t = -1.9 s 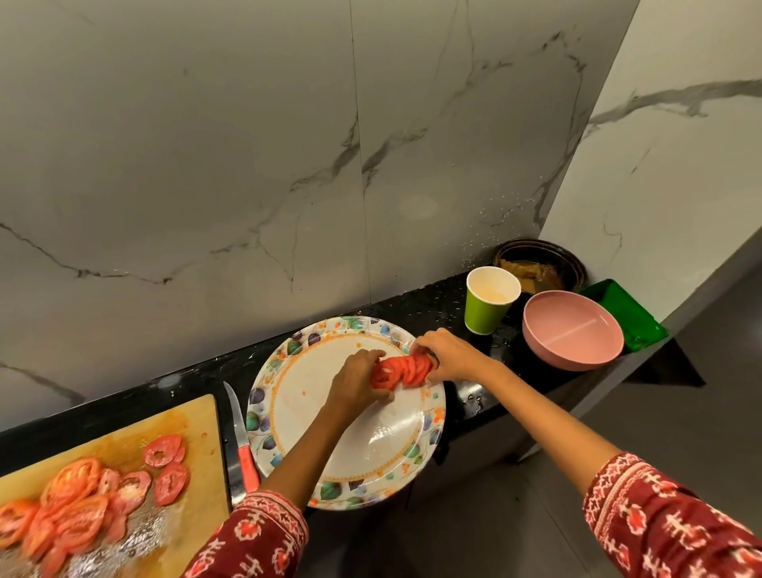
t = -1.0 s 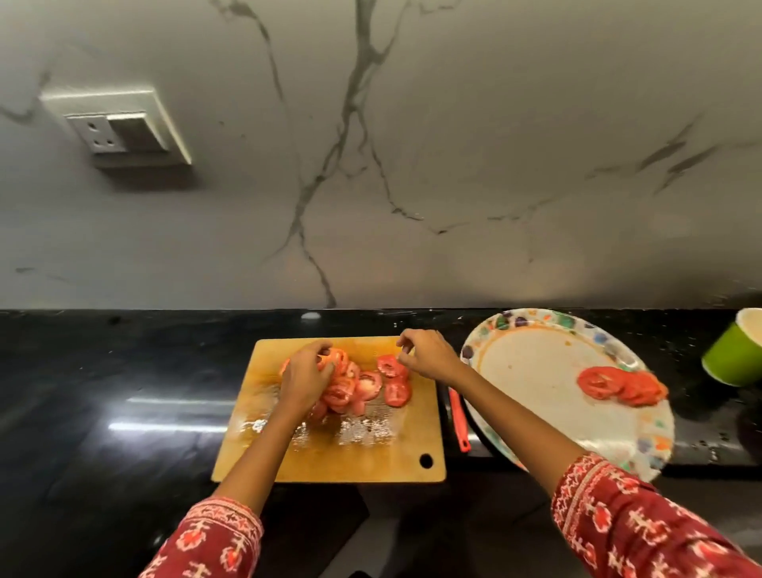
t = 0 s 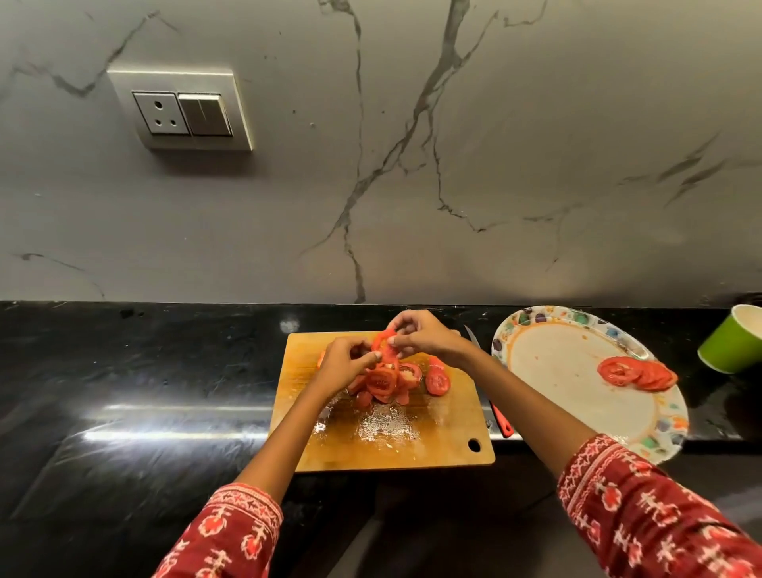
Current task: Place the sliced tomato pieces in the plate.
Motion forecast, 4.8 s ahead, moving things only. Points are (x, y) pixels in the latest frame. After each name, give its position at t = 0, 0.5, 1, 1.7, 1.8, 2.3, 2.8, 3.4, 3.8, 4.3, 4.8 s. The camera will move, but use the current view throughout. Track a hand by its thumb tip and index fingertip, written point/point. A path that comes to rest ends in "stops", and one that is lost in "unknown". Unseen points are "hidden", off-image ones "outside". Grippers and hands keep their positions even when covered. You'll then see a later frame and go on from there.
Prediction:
row of stacked tomato slices: (637, 373) (637, 373) (637, 373) (637, 373) (637, 373) (637, 373) (637, 373) (644, 377) (649, 375) (642, 379) (617, 374)
ring-shaped tomato slice: (385, 346) (367, 347) (370, 356) (494, 364) (511, 365) (564, 364) (602, 352) (643, 349) (646, 347) (607, 363) (602, 374)
thin seedy tomato slice: (408, 374) (408, 372) (425, 362) (573, 371) (605, 372) (616, 370) (627, 373) (619, 374) (623, 372) hidden hidden
left hand: (380, 353)/(381, 350) (361, 349)/(361, 346) (364, 358)/(365, 353) (485, 364)/(488, 360) (504, 364)/(504, 359) (554, 362)/(552, 357) (592, 352)/(585, 348) (622, 386)/(601, 349) (629, 389)/(604, 346) (600, 386)/(573, 345) (613, 385)/(590, 347)
right hand: (392, 341)/(389, 333) (406, 381)/(412, 364) (425, 365)/(424, 351) (582, 364)/(577, 357) (611, 365)/(605, 358) (618, 358)/(615, 356) (611, 348)/(605, 340) (649, 349)/(647, 342) (652, 343)/(651, 339) (608, 352)/(608, 350) (608, 386)/(593, 348)

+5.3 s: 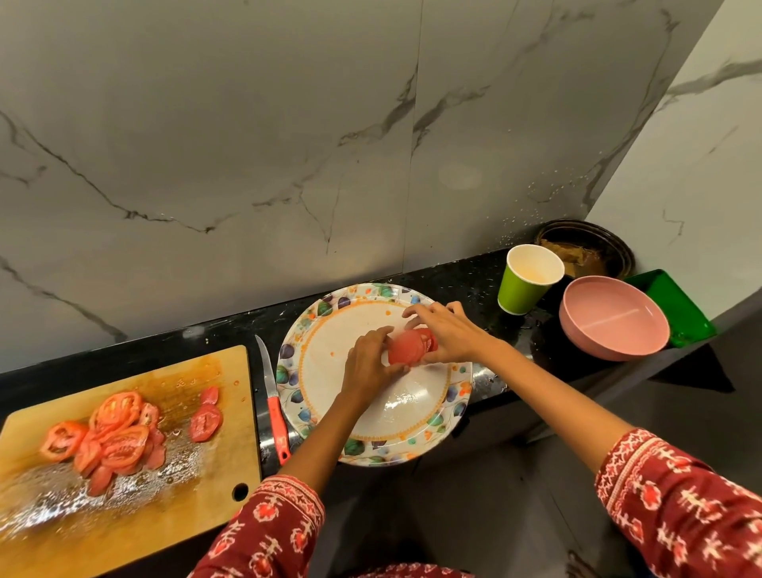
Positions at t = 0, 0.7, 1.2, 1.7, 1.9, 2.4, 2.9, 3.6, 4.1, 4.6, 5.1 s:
row of stacked tomato slices: (416, 344) (420, 344) (431, 342) (435, 341) (432, 343) (429, 344) (428, 343) (420, 342) stops
left hand: (413, 362)/(391, 325) (423, 359)/(402, 319) (432, 360)/(407, 315) (436, 355)/(413, 315) (430, 362)/(403, 315) (407, 361)/(387, 322) (408, 358)/(388, 322) (418, 362)/(393, 320) (419, 358)/(396, 321) (416, 357)/(396, 320) (406, 358)/(387, 322)
right hand: (411, 360)/(402, 314) (428, 360)/(416, 308) (437, 356)/(433, 304) (454, 348)/(449, 303) (453, 357)/(446, 306) (445, 358)/(439, 308) (437, 353)/(432, 311) (426, 353)/(419, 306) (419, 355)/(413, 307) (419, 357)/(410, 311) (418, 348)/(418, 303)

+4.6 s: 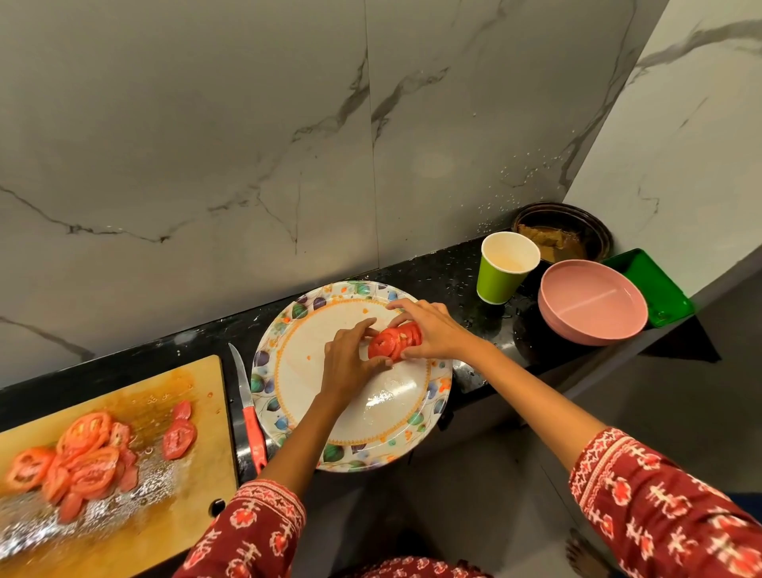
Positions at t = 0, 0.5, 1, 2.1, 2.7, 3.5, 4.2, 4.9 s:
round red tomato slice: (179, 439) (179, 439) (179, 439) (155, 445) (68, 451) (80, 449) (254, 375) (341, 349)
pale tomato slice: hidden hidden hidden hidden hidden (175, 381) (384, 340) (382, 346)
left hand: (394, 354)/(372, 318) (384, 356)/(363, 321) (249, 389)/(240, 362) (58, 481)/(60, 450) (51, 468)/(60, 448) (61, 458)/(74, 447) (244, 380)/(249, 368) (334, 350)/(337, 343)
right hand: (398, 354)/(386, 308) (394, 346)/(393, 300) (298, 365)/(298, 342) (151, 433)/(151, 428) (76, 473)/(81, 451) (134, 414)/(135, 403) (369, 338)/(368, 332) (369, 324)/(368, 321)

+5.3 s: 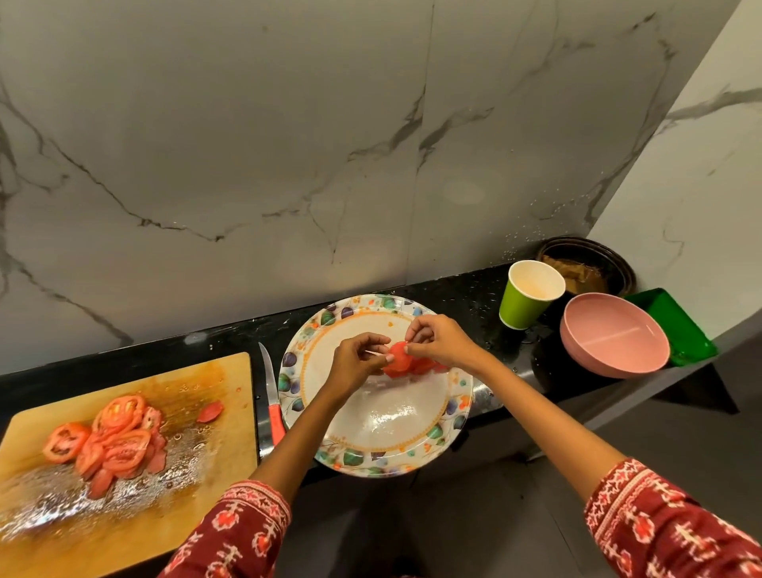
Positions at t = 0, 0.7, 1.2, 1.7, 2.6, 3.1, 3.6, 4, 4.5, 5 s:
round red tomato slice: (399, 355) (431, 333) (395, 360) (399, 360) stops
large oval tomato slice: (120, 415) (120, 415) (120, 415) (120, 415) (120, 415) (120, 415) (120, 415) (120, 415) (117, 414) (69, 415)
left hand: (390, 357)/(386, 340) (407, 372)/(397, 331) (379, 372)/(370, 342) (394, 369)/(385, 342) (395, 371)/(382, 338) (229, 413)/(227, 383) (72, 465)/(70, 439) (48, 459)/(57, 434) (36, 447)/(45, 422) (39, 425)/(47, 410)
right hand: (405, 349)/(406, 342) (434, 327)/(432, 324) (395, 348)/(395, 348) (438, 324)/(428, 324) (460, 347)/(450, 328) (341, 369)/(330, 354) (204, 402)/(202, 389) (120, 401)/(119, 384) (117, 407)/(117, 397) (49, 403)/(47, 389)

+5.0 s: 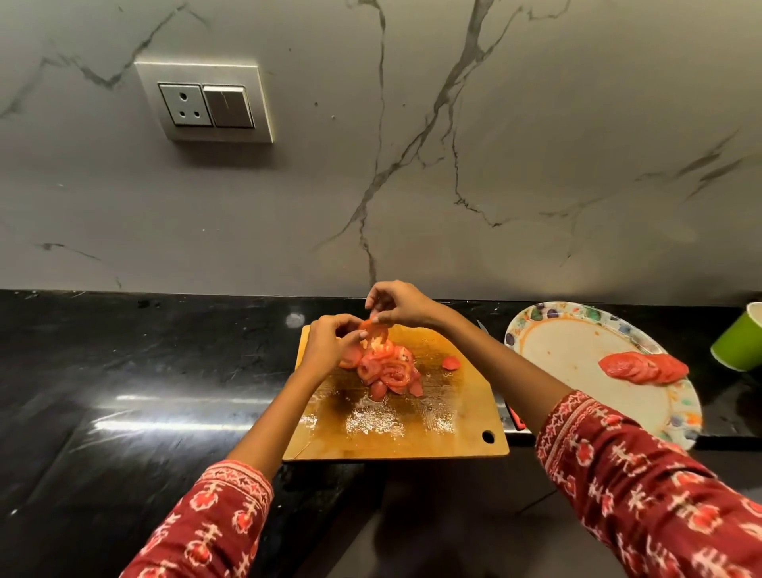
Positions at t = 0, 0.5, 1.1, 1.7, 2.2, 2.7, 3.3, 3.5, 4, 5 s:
large oval tomato slice: (373, 333) (378, 349) stops
large oval tomato slice: (395, 373) (395, 375) (413, 363) (448, 369) (453, 396) (456, 393) (538, 361) (617, 342) (614, 363) (620, 364)
soft tomato slice: hidden hidden hidden hidden (409, 386) (406, 390) (485, 361) (524, 362) (572, 366) (597, 361)
left hand: (364, 333)/(366, 323) (343, 353)/(342, 344) (358, 351)/(358, 342) (394, 354)/(395, 340) (406, 370)/(413, 357) (416, 374)/(414, 370) (485, 346)/(489, 348) (523, 345)/(529, 347) (573, 350)/(582, 354) (601, 366)/(584, 338)
right hand: (373, 319)/(369, 308) (396, 379)/(399, 362) (410, 358)/(412, 350) (450, 358)/(447, 353) (458, 390)/(453, 376) (461, 382)/(458, 379) (548, 350)/(545, 348) (623, 337)/(620, 333) (623, 351)/(617, 347) (619, 342)/(624, 341)

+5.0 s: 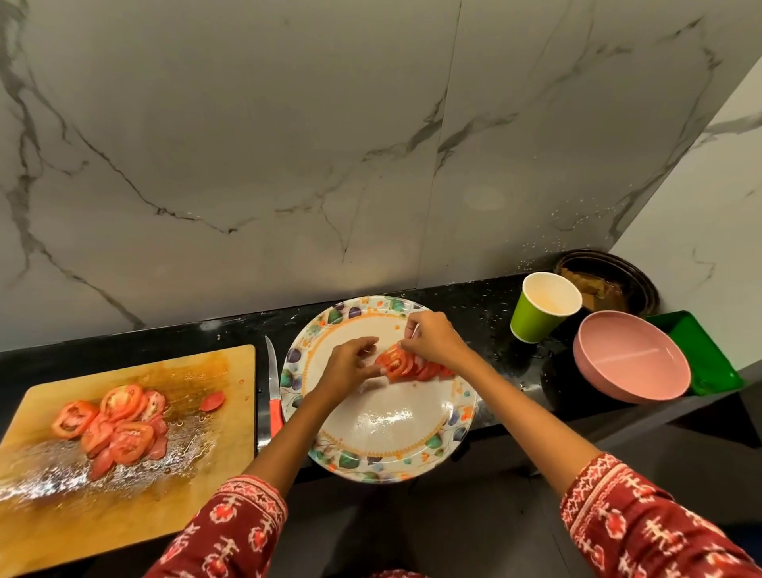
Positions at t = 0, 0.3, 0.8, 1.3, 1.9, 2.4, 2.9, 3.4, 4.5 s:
small tomato end piece: (212, 402) (212, 402) (212, 402) (212, 402) (212, 402) (212, 402) (212, 402) hidden (30, 444)
left hand: (384, 370)/(375, 338) (408, 377)/(396, 333) (411, 375)/(402, 341) (406, 378)/(396, 343) (408, 379)/(395, 339) (389, 376)/(374, 335) (185, 402)/(186, 377) (64, 439)/(71, 419) (2, 454)/outside
right hand: (401, 341)/(407, 338) (444, 326)/(446, 322) (450, 374)/(445, 340) (416, 373)/(413, 337) (414, 379)/(411, 320) (416, 367)/(422, 316) (255, 394)/(259, 372) (205, 405)/(208, 393) (72, 432)/(74, 400)

